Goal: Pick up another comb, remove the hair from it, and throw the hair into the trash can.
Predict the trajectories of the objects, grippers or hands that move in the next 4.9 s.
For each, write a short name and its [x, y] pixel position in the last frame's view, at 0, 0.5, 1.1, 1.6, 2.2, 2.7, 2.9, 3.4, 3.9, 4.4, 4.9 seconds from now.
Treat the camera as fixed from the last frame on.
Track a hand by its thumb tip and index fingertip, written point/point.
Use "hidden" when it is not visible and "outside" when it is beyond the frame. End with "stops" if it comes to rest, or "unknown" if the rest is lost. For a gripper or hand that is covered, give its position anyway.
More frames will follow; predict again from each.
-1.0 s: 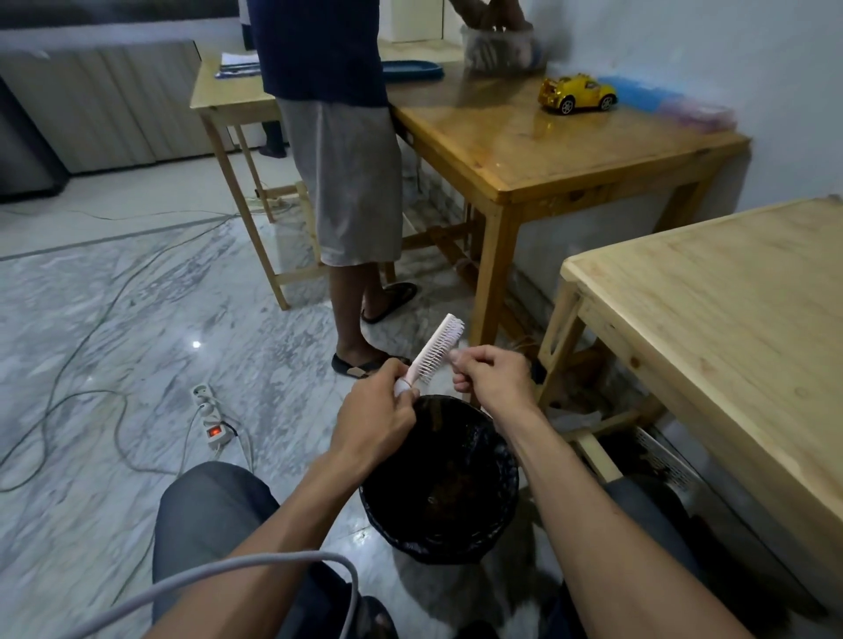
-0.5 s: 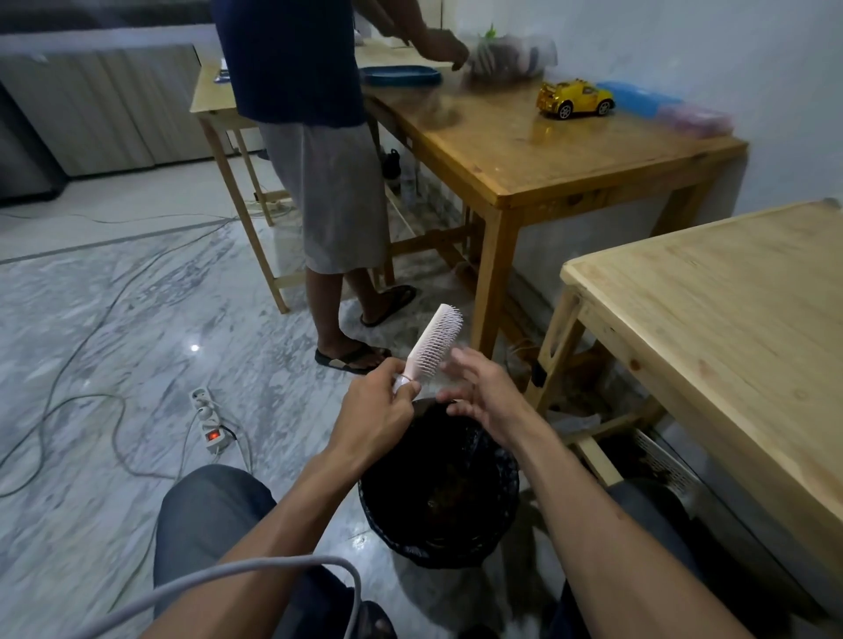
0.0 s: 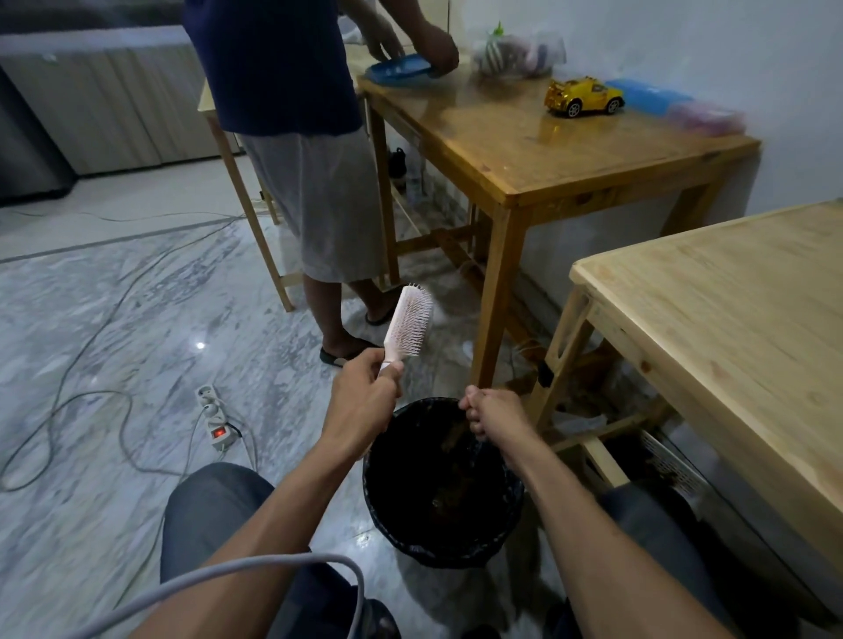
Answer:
pink hairbrush: [403, 339] [433, 354] [424, 351] [440, 359] [430, 345] [449, 343] [445, 347] [413, 342] [430, 345] [427, 381] [400, 357]
left hand: [396, 360]/[404, 361] [420, 381]/[417, 364] [407, 373]/[403, 370] [426, 390]/[422, 373] [417, 365]/[425, 348] [429, 366]/[444, 350] [423, 366]/[436, 352] [393, 364]/[395, 352] [411, 367]/[416, 353] [408, 397]/[403, 392] [377, 376]/[378, 375]
right hand: [467, 392]/[458, 405] [443, 346]/[444, 348] [470, 357]/[461, 372] [445, 367]/[440, 370] [478, 397]/[466, 361] [444, 353]/[439, 366] [441, 355]/[439, 379] [460, 406]/[451, 388] [452, 337]/[449, 347] [461, 376]/[458, 391] [465, 405]/[465, 412]

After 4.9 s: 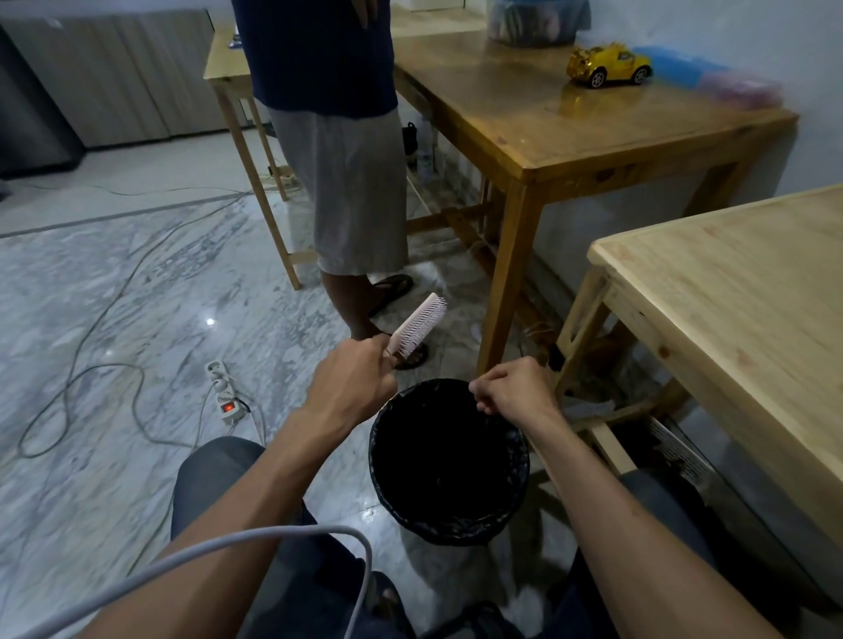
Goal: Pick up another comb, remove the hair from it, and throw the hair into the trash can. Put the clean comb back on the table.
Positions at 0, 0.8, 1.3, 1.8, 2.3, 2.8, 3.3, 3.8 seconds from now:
pink hairbrush: [408, 337] [419, 347] [439, 334] [518, 280] [789, 244] outside outside outside
left hand: [385, 356]/[386, 355] [396, 356]/[395, 347] [416, 378]/[420, 359] [495, 339]/[487, 337] [765, 312]/[756, 256] outside outside outside
right hand: [474, 387]/[473, 394] [468, 387]/[454, 347] [466, 290]/[483, 297] [549, 229]/[568, 239] outside outside outside outside

